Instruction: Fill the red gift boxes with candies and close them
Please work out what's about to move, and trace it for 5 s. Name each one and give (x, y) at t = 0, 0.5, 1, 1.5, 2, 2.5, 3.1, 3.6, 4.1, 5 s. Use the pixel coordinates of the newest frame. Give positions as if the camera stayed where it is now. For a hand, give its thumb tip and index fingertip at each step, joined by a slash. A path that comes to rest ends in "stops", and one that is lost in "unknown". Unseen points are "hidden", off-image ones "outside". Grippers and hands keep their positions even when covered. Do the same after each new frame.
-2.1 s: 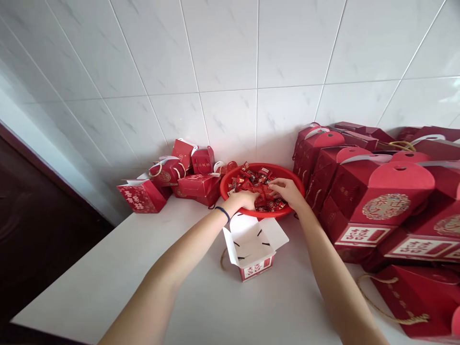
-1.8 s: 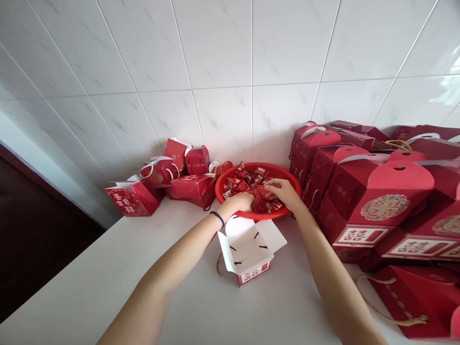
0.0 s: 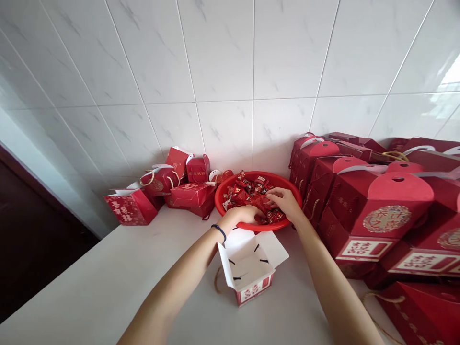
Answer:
left hand: (254, 225)/(264, 226) (254, 227)/(258, 228) (261, 201)/(260, 196) (262, 197)/(261, 195) (261, 191)/(252, 200) (264, 196)/(261, 201) (253, 186)/(258, 193) (260, 203)/(262, 190) (262, 197)/(266, 194) (260, 196)/(261, 184)

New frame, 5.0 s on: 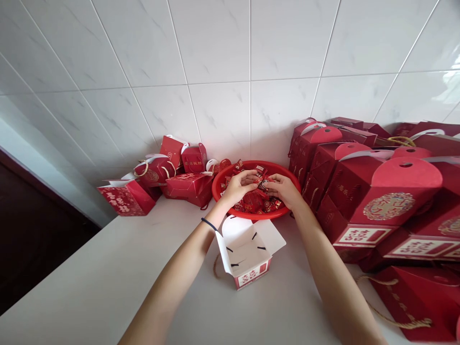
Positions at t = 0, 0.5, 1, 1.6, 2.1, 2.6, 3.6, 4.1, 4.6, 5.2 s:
handful of red wrapped candies: (266, 183) (267, 183) (268, 183) (275, 185) stops
left hand: (258, 185)/(258, 173) (260, 188)/(259, 177) (258, 181)/(259, 177) (240, 209)/(241, 204) (245, 210)/(248, 205) (248, 177)/(249, 179) (249, 181)/(250, 171) (259, 186)/(260, 189) (257, 193)/(252, 195) (262, 193)/(250, 194)
right hand: (261, 185)/(268, 181) (263, 181)/(263, 178) (265, 178)/(266, 178) (269, 175)/(272, 176) (271, 171)/(272, 174) (271, 170)/(270, 173) (268, 174)/(269, 174) (272, 169)/(269, 173) (270, 171)/(269, 173) (268, 173)/(269, 173)

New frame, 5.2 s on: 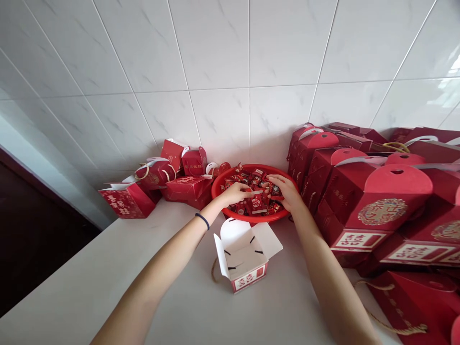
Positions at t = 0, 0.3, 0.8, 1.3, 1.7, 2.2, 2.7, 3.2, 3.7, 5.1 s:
red gift box with white double-happiness label: (246, 259) (246, 259) (246, 259) (246, 261) (245, 261) (245, 261) (247, 271) (248, 277) (253, 279) outside
handful of red wrapped candies: (275, 190) (274, 190) (271, 192) (248, 219) (240, 266) (240, 266) hidden hidden hidden hidden
left hand: (260, 197)/(249, 198) (254, 184)/(251, 190) (244, 214)/(260, 197) (224, 239)/(234, 233) (218, 247)/(227, 235) (218, 260)/(226, 240) (229, 262)/(237, 236) (235, 268)/(233, 260) (242, 279)/(236, 269) (267, 306)/(280, 276)
right hand: (266, 177)/(267, 177) (267, 178)/(268, 178) (265, 185)/(262, 179) (248, 227)/(230, 228) (229, 228)/(221, 228) (264, 249)/(271, 231) (256, 294)/(248, 260) (257, 284)/(248, 263) (260, 267)/(265, 255) outside

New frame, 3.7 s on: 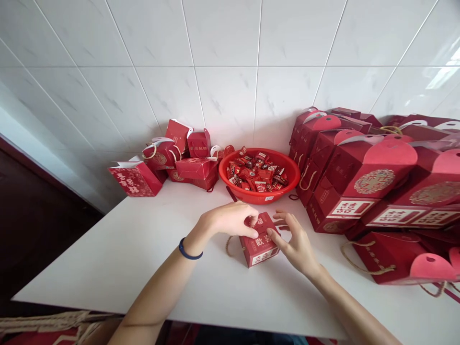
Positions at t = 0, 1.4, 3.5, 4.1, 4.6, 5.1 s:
red gift box with white double-happiness label: (260, 241) outside hidden hidden hidden hidden
red gift box with rope handles: (162, 154) (162, 154) (162, 154) (164, 155) (173, 132) (266, 230)
left hand: (255, 236)/(249, 229) (282, 244)/(290, 227) (124, 161)/(124, 162) (157, 147)/(150, 146) (150, 111)/(149, 94) (257, 207)/(272, 210)
right hand: (269, 228)/(272, 220) outside (311, 230)/(315, 218) (302, 231)/(302, 226) (297, 230)/(295, 220) (277, 231)/(272, 214)

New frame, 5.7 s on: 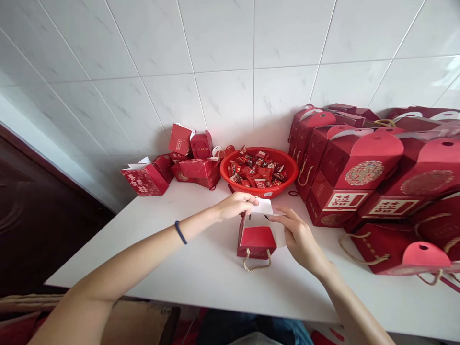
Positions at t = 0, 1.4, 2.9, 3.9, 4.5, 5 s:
red gift box with rope handles: (258, 235) (262, 242) (252, 218) stops
left hand: (252, 211)/(257, 209) (246, 239)/(257, 226) (259, 160)/(265, 153) (280, 150)/(279, 152) (274, 180)/(280, 176) (277, 149)/(274, 158)
right hand: (287, 226)/(268, 221) (276, 253)/(274, 215) (281, 154)/(284, 150) (280, 149)/(281, 149) stops

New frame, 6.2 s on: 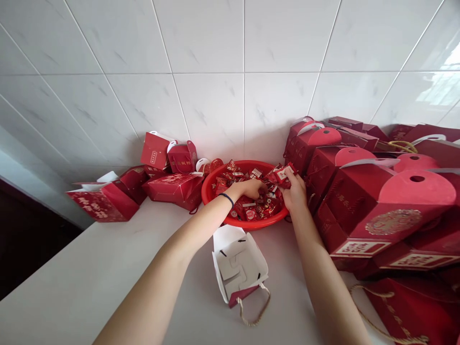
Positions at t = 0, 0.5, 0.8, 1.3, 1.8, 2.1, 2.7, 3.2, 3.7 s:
red gift box with rope handles: (239, 266) (239, 266) (239, 266) (239, 266) (239, 266) (239, 266) (240, 275) (237, 277) (237, 276)
handful of red and white wrapped candies: (282, 176) (282, 176) (282, 177) (282, 176) (279, 179) (266, 189) (236, 242) (226, 292) (226, 292)
small red wrapped candy: hidden hidden hidden (264, 193) (244, 183) (234, 246) (234, 246) hidden hidden
left hand: (255, 196)/(269, 194) (266, 208)/(275, 196) (264, 208)/(276, 188) (255, 206)/(263, 203) (248, 191)/(256, 184) (229, 231)/(239, 225) (207, 268)/(221, 250) (204, 275)/(219, 250) (199, 288)/(215, 264)
right hand: (284, 166)/(285, 169) (283, 167)/(285, 169) (283, 168)/(285, 168) (283, 168)/(285, 169) (280, 168)/(281, 169) (263, 180)/(257, 173) (219, 263)/(236, 253) (227, 251)/(223, 254) (254, 290)/(251, 259)

